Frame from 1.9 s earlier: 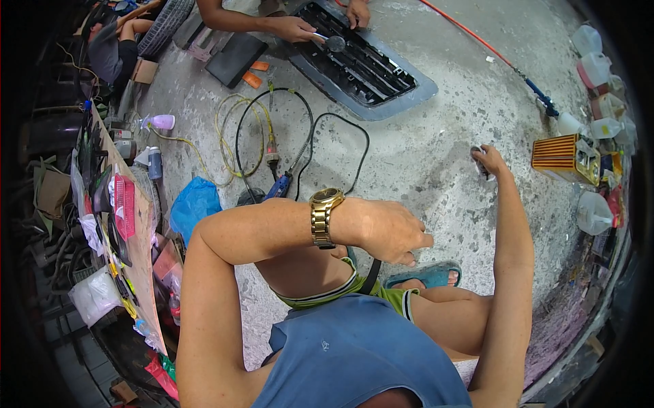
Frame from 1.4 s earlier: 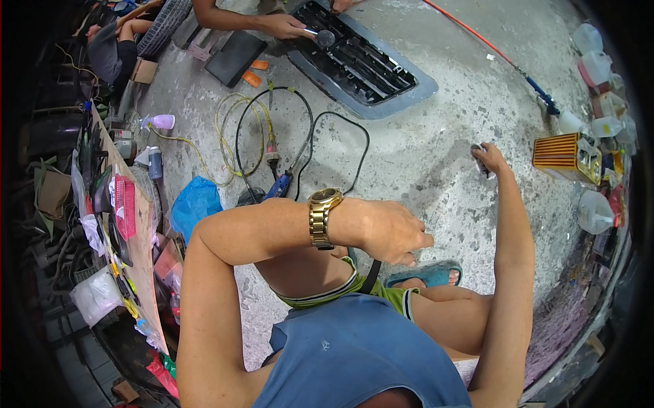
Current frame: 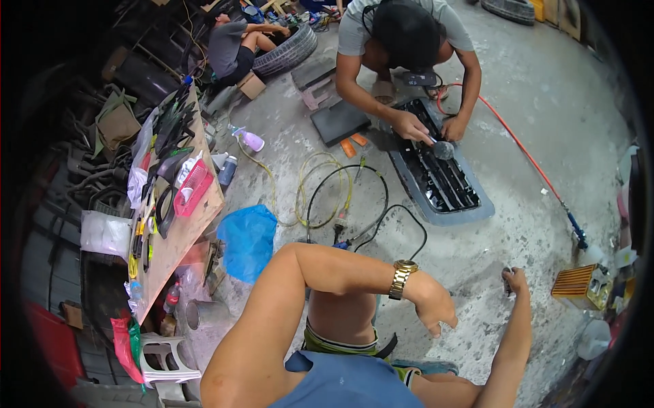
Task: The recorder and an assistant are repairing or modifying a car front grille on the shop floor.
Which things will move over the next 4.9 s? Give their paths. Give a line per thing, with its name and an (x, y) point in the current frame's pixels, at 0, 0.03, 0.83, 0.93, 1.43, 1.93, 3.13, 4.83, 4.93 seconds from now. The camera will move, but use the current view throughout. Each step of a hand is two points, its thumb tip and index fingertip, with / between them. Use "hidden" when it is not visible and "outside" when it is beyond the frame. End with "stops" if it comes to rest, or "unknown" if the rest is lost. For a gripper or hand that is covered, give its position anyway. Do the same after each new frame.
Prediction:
left hand: (434, 335)/(446, 323) (435, 335)/(447, 323) (435, 334)/(451, 322) (436, 334)/(451, 322) (434, 336)/(449, 325) (436, 338)/(446, 325) (435, 337)/(445, 323) (152, 133)/(230, 12) (162, 127)/(224, 10)

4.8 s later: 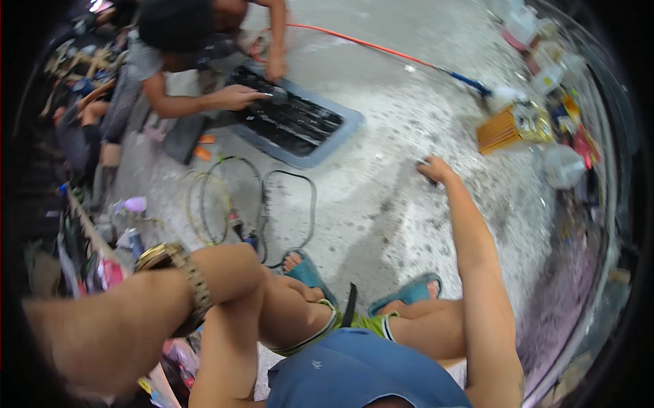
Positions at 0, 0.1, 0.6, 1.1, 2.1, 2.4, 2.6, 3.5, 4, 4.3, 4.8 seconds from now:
small glue tube: (429, 176) (431, 177) (434, 168) (438, 157) hidden hidden hidden hidden (415, 148) (447, 176) (435, 175)
right hand: (418, 167)/(423, 165) (420, 167)/(425, 164) (426, 169)/(431, 162) (431, 144)/(440, 156) (381, 141)/(388, 144) (365, 152)/(376, 161) (364, 146)/(374, 152) (355, 148)/(363, 150) (400, 139)/(404, 142) (435, 163)/(440, 158) (423, 162)/(426, 162)

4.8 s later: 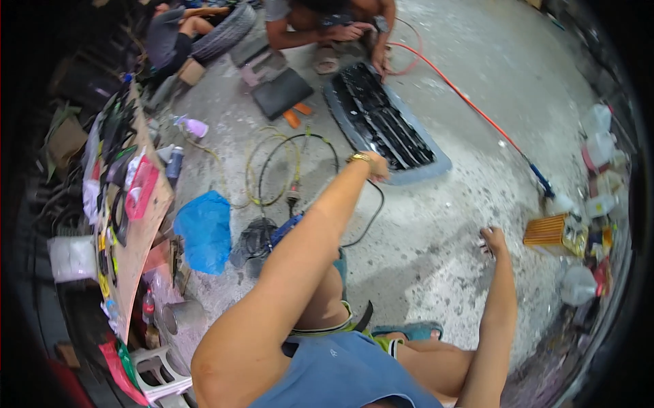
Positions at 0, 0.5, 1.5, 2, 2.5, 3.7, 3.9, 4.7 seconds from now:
left hand: (387, 178)/(380, 180) (402, 173)/(398, 169) (401, 174)/(398, 169) (394, 178)/(392, 174) (393, 175)/(390, 170) (397, 173)/(393, 167) stops

